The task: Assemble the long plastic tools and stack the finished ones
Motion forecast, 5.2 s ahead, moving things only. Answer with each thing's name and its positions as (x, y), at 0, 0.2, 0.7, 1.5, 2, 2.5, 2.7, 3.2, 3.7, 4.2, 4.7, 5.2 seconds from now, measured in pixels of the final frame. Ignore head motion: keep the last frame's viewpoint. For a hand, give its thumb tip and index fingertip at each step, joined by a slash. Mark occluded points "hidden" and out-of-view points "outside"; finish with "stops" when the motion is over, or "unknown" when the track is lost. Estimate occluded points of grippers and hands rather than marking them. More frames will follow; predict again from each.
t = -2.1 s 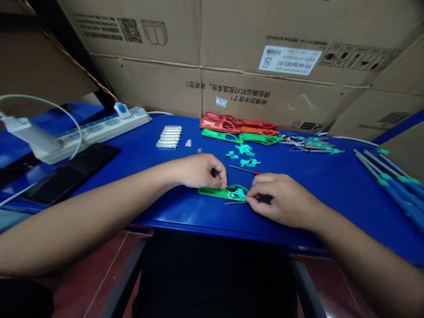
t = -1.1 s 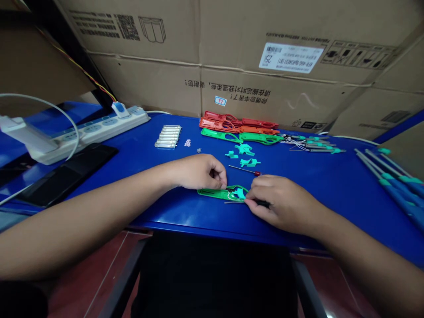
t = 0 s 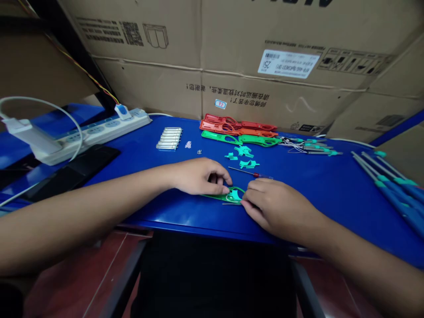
small clear gas cartridge: (166, 148) (166, 148) (166, 148) (166, 148) (166, 148) (166, 148) (166, 148) (166, 148) (166, 148) (166, 148) (167, 148) (197, 167)
tiny pink plastic part: hidden hidden hidden hidden hidden hidden (189, 145) (192, 160) (209, 166) (228, 158) (233, 159) (230, 166)
left hand: (225, 197)/(231, 188) (225, 206)/(234, 188) (227, 203)/(237, 191) (230, 198)/(236, 184) (191, 134)/(191, 135) (189, 148)/(185, 147) (186, 150)/(184, 149) (190, 163)/(188, 162) (205, 168)/(204, 168) (180, 146)/(179, 145) (170, 151)/(170, 147) (199, 172)/(205, 168)
right hand: (244, 200)/(248, 207) (245, 201)/(248, 209) (240, 199)/(240, 204) (237, 192)/(240, 197) (243, 143)/(253, 155) (244, 149)/(250, 160) (241, 152)/(247, 163) (231, 163)/(235, 171) (222, 172)/(219, 168) (231, 161)/(230, 164) (237, 163)/(238, 167) (235, 169)/(234, 173)

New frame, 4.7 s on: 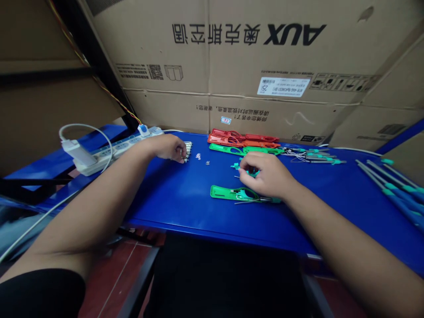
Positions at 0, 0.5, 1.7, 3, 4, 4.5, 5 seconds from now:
small clear gas cartridge: (180, 160) (207, 176) (225, 173) (225, 180) (224, 192) stops
tiny pink plastic part: (238, 169) (236, 174) (233, 173) (230, 181) hidden hidden hidden
left hand: (182, 162)/(183, 158) (209, 180)/(214, 176) (227, 177)/(233, 172) (223, 182)/(231, 183) (223, 181)/(222, 182) (229, 194)/(224, 191) (229, 194)/(225, 191)
right hand: (242, 172)/(243, 175) (240, 177)/(240, 181) (238, 174)/(235, 174) (242, 183)/(233, 184) (240, 191)/(238, 194) (240, 194)/(238, 197) (242, 200)/(238, 198)

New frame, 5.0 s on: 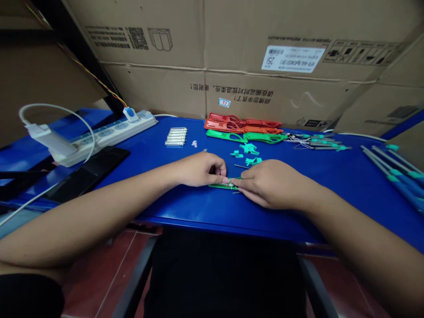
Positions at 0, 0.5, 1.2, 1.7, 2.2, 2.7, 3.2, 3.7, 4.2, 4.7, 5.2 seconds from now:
green lighter body with metal tube: (231, 185) (237, 184) (236, 184) (242, 185) (239, 183) (233, 184) stops
left hand: (228, 184)/(223, 180) (228, 184)/(225, 179) (233, 153)/(229, 155) (237, 199)/(234, 192) (237, 187)/(236, 187) (228, 180)/(227, 180) (226, 183)/(225, 182) stops
right hand: (242, 190)/(238, 188) (262, 172)/(263, 176) (266, 157)/(263, 159) (259, 189)/(257, 188) (244, 190)/(242, 187) (244, 182)/(241, 184) (241, 183)/(239, 187) (240, 185)/(242, 188) (239, 185)/(243, 189) (239, 184)/(241, 186) (241, 184)/(238, 186)

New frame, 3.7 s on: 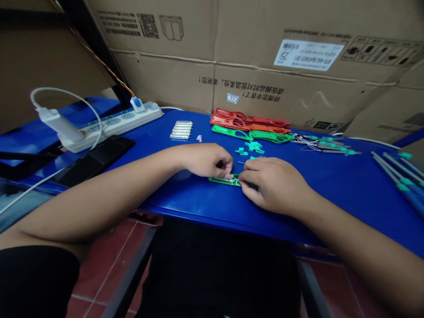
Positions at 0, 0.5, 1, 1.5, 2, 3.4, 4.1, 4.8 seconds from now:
left hand: (230, 179)/(227, 179) (230, 179)/(227, 179) (230, 179)/(227, 178) (230, 179)/(227, 179) (230, 179)/(228, 179) (228, 179)/(227, 178) (230, 179)/(233, 178) (231, 179)/(240, 182)
right hand: (243, 182)/(245, 186) (243, 182)/(246, 186) (243, 181)/(243, 183) (244, 181)/(241, 183) (242, 181)/(240, 183) (243, 180)/(241, 184) (258, 182)/(250, 179) (262, 188)/(255, 187)

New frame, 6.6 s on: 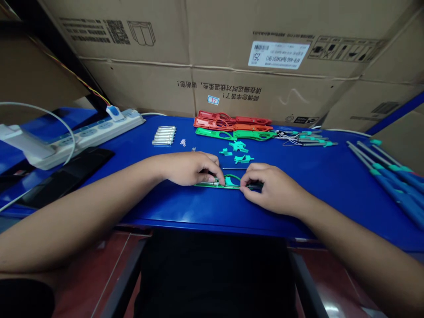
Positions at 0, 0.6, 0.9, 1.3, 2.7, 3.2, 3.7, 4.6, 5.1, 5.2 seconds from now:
left hand: (215, 182)/(224, 187) (216, 181)/(225, 187) (216, 181)/(227, 187) (216, 181)/(227, 187) (215, 182)/(226, 188) (215, 182)/(228, 187) (215, 183)/(228, 190) (214, 179)/(226, 185) (204, 124)/(201, 133) (205, 127)/(201, 136)
right hand: (244, 188)/(242, 189) (254, 188)/(248, 189) (254, 186)/(246, 190) (254, 186)/(246, 190) (243, 186)/(240, 188) (244, 185)/(242, 187) (248, 188)/(243, 189) (250, 176)/(245, 178) (271, 132)/(268, 133) (268, 137)/(267, 137)

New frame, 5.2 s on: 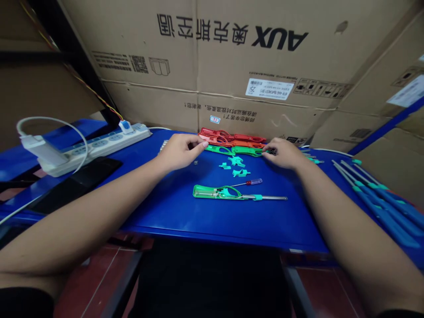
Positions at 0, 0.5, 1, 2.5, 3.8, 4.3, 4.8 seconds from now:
green casing cover half: (248, 151) (252, 135) (225, 178) (219, 191) stops
left hand: (208, 144)/(204, 151) (214, 151)/(215, 139) (219, 188)/(219, 178) (217, 192)/(217, 191) (214, 195)/(215, 191) (200, 203)/(211, 191) (202, 200)/(212, 190)
right hand: (263, 154)/(262, 153) (265, 144)/(260, 144) (233, 174)/(229, 171) (226, 199)/(220, 187) stops

